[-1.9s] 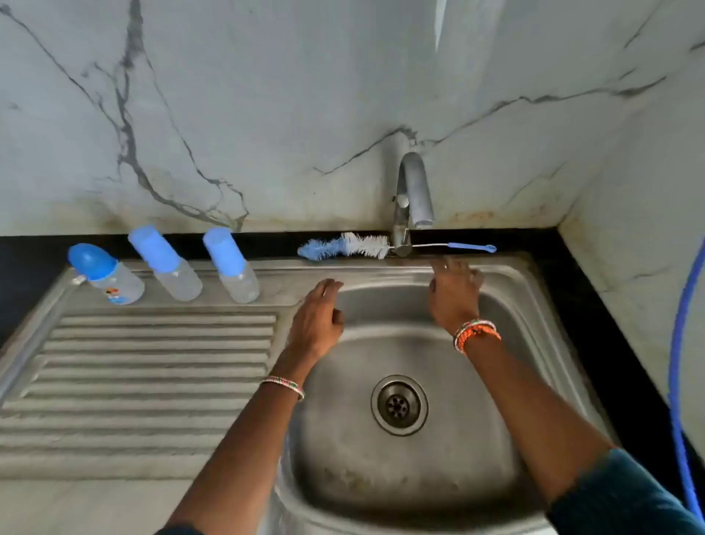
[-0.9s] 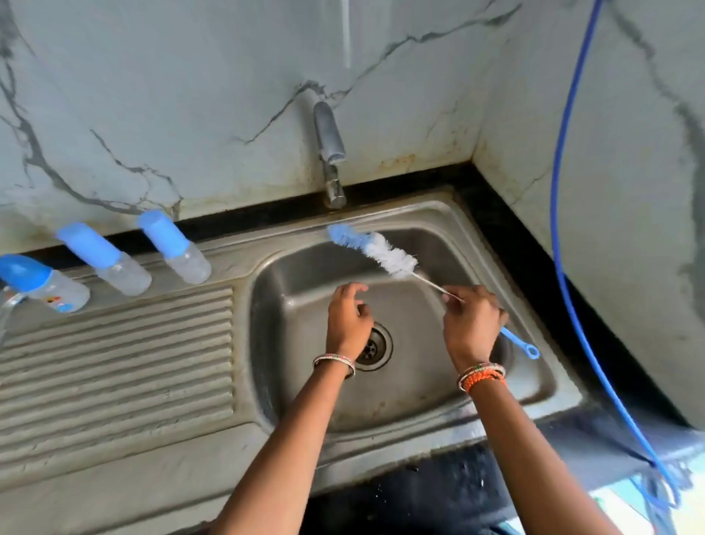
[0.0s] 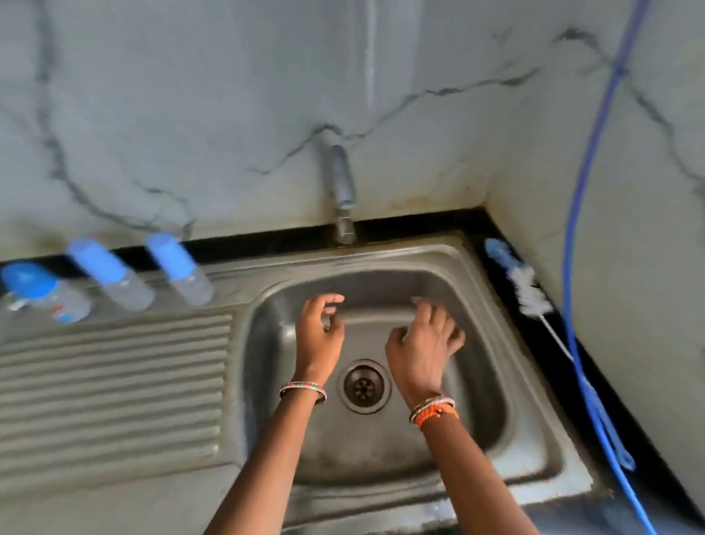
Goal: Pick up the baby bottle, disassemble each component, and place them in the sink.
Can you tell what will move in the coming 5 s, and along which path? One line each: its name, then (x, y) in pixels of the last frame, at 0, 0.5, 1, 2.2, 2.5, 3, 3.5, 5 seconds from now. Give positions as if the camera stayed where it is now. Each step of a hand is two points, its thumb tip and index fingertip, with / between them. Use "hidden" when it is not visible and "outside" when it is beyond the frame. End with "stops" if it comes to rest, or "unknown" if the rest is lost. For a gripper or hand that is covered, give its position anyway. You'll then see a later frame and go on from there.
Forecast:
clear baby bottle body: (193, 287) (202, 309) (214, 339) (305, 406) (303, 392) (296, 346) (288, 373) (322, 437)
light blue bottle cap: (169, 253) (169, 253) (215, 268) (419, 407) (417, 413) (414, 426) (407, 451) (407, 451)
blue bottle screw ring: (181, 270) (194, 283) (211, 299) (318, 364) (323, 358) (332, 327) (321, 319) (320, 407)
clear bottle nipple: hidden hidden hidden (322, 349) (334, 345) (354, 315) (335, 310) (318, 406)
left hand: (332, 319)/(344, 299) (184, 290)/(148, 276) (220, 303)/(217, 292) (329, 369)/(326, 367) (335, 371)/(297, 323) (272, 344)/(272, 327) (281, 350)/(317, 386) (279, 385)/(291, 389)
right hand: (403, 339)/(414, 307) (137, 266)/(155, 224) (198, 259)/(218, 268) (421, 419)/(415, 407) (348, 341)/(353, 357) (319, 306)/(327, 326) (290, 324)/(316, 336) (304, 431)/(308, 406)

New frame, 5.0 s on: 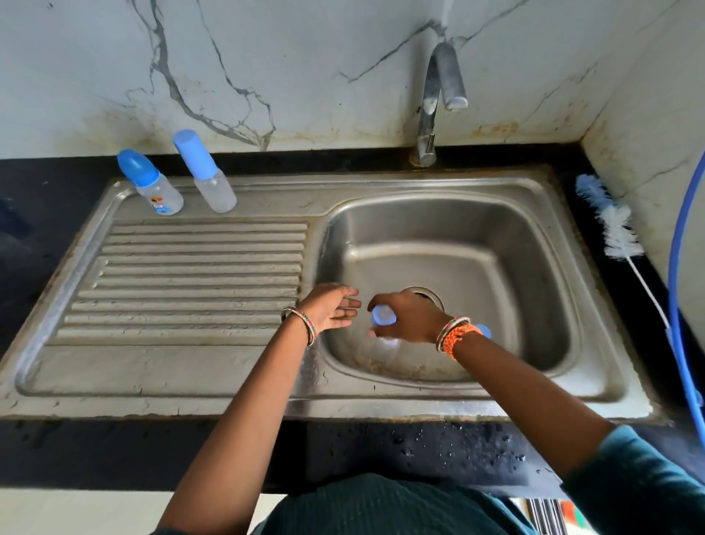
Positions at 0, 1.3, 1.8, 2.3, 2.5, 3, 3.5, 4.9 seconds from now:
blue bottle screw ring: (383, 315) (403, 206) (405, 199) (404, 201) (391, 208) (386, 213) (404, 206) (400, 273)
clear bottle nipple: (383, 313) (408, 202) (407, 199) (413, 203) (393, 209) (388, 213) hidden (368, 289)
left hand: (351, 288)/(361, 293) (397, 204)/(389, 168) (402, 203)/(391, 167) (422, 201)/(390, 169) (396, 204)/(376, 173) (386, 211)/(393, 189) (388, 213)/(395, 190) (365, 294)/(367, 286)
right hand: (370, 331)/(373, 313) (405, 200)/(428, 172) (402, 199)/(419, 174) (414, 203)/(399, 178) (397, 218)/(388, 182) (390, 215)/(393, 196) (409, 205)/(402, 188) (417, 270)/(411, 266)

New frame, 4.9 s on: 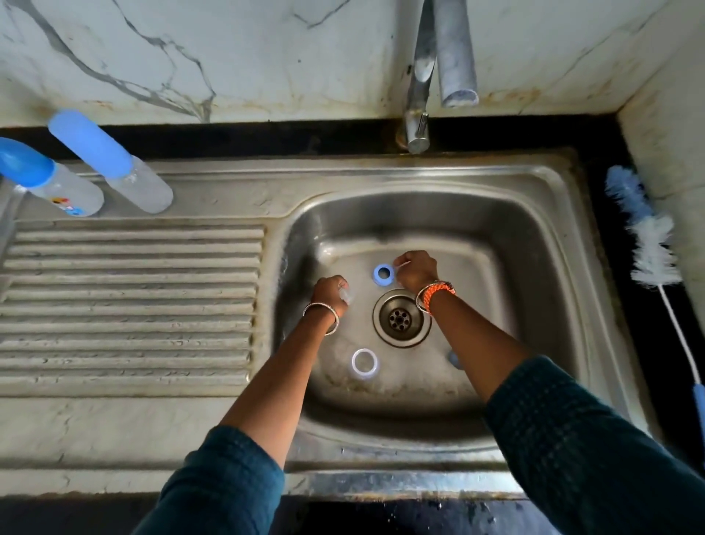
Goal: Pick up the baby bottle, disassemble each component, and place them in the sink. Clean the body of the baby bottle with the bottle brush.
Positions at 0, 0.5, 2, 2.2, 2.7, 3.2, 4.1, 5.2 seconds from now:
blue and white bottle brush: (662, 291) (662, 291) (467, 226) (437, 206) (379, 223) (343, 292) (300, 267) (301, 280)
clear baby bottle body: (365, 366) (360, 368) (336, 262) (223, 242) (170, 255) (194, 241) (160, 252) (163, 231)
blue bottle screw ring: (383, 275) (383, 289) stops
left hand: (342, 301)/(344, 289) (327, 330)/(345, 317) (329, 242)/(340, 255) (189, 225)/(210, 234) (155, 233)/(162, 240) (183, 238)/(218, 222) (153, 237)/(177, 238) (137, 233)/(170, 225)
right hand: (403, 274)/(395, 268) (361, 392)/(348, 349) (526, 267)/(509, 249) (501, 241)/(480, 226) (439, 234)/(421, 229) (396, 315)/(383, 338) (436, 292)/(451, 310) (421, 325)/(432, 359)

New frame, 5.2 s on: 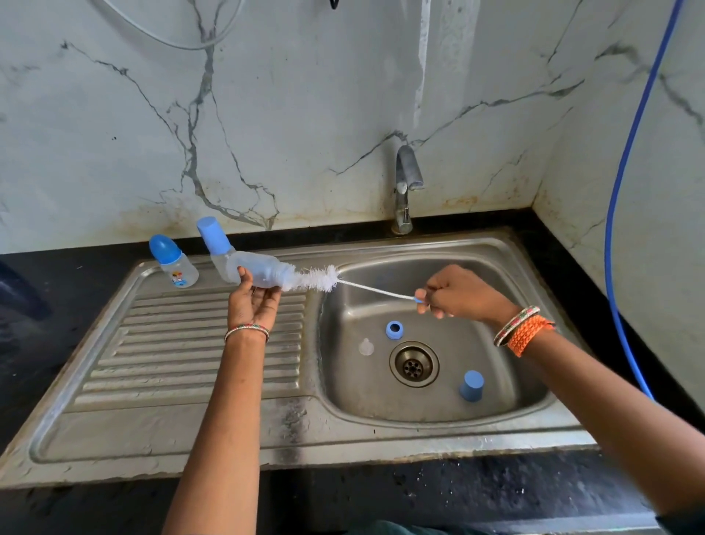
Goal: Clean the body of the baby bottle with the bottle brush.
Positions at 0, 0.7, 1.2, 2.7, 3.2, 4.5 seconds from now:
blue and white bottle brush: (343, 281) (340, 283) (346, 296) (344, 287) (348, 285) (372, 285)
clear baby bottle body: (258, 269) (255, 273) (260, 272) (254, 275) (258, 277) (283, 272)
left hand: (248, 266)/(260, 268) (251, 263)/(261, 264) (248, 265)/(268, 264) (249, 266)/(257, 261) (251, 267)/(260, 266) (267, 258)/(268, 255)
right hand: (415, 296)/(425, 314) (421, 295)/(415, 306) (433, 319)/(419, 331) (418, 293)/(424, 297) (423, 291)/(430, 286) (447, 289)/(451, 290)

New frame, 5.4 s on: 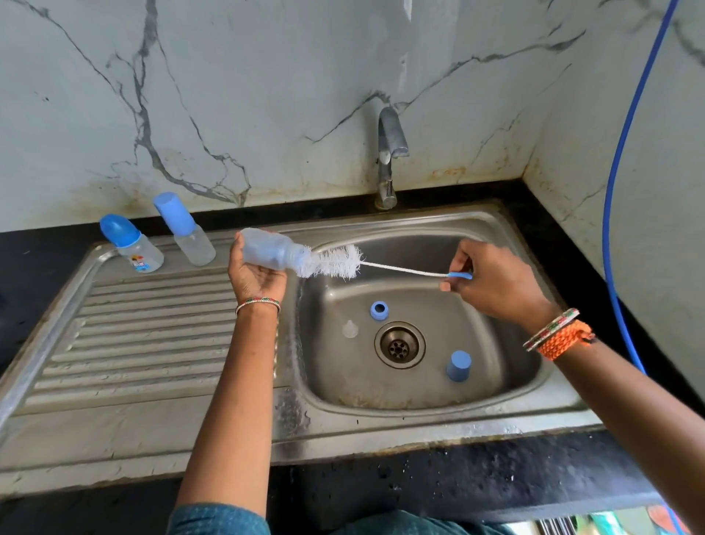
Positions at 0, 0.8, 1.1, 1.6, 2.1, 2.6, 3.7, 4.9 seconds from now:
left hand: (246, 233)/(261, 230) (260, 246)/(267, 250) (257, 243)/(267, 244) (259, 242)/(273, 245) (257, 237)/(281, 244) (265, 241)/(276, 241) (261, 241)/(275, 239) (259, 243)/(276, 243)
right hand: (439, 281)/(456, 275) (441, 278)/(448, 283) (436, 289)/(447, 321) (442, 287)/(454, 293) (451, 278)/(456, 270) (448, 272)/(453, 276) (435, 294)/(450, 288) (445, 279)/(452, 296)

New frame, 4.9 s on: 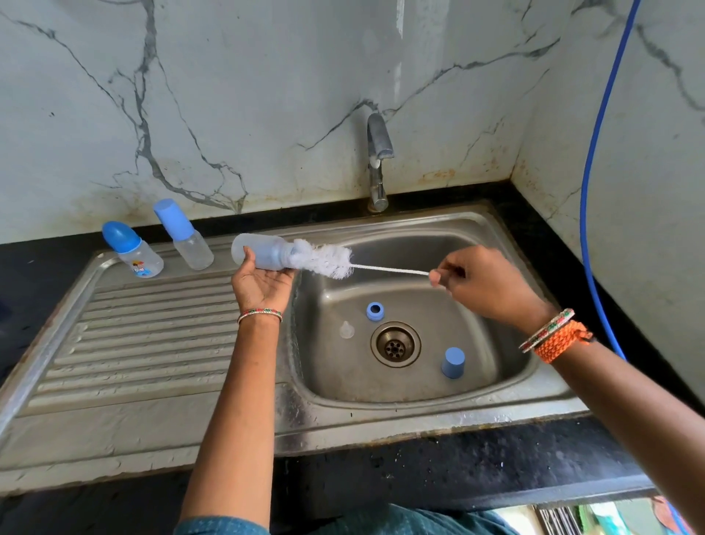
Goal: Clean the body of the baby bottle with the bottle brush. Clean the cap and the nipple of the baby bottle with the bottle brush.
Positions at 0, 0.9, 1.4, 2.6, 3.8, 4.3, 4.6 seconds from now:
blue and white bottle brush: (357, 266) (363, 286) (382, 274) (496, 271) (574, 267) stops
clear baby bottle body: (263, 252) (271, 261) (266, 264) (280, 266) (374, 364) (374, 380) (374, 380)
left hand: (254, 243)/(271, 243) (259, 245)/(275, 247) (256, 248)/(268, 248) (257, 255)/(273, 255) (324, 304)/(336, 301) (333, 309)/(341, 302) (336, 302)/(346, 300)
right hand: (431, 271)/(438, 287) (442, 298)/(438, 317) (462, 280)/(451, 290) (546, 316)/(538, 317) (367, 374)/(360, 357) (367, 320)/(365, 306) (378, 311)/(370, 303)

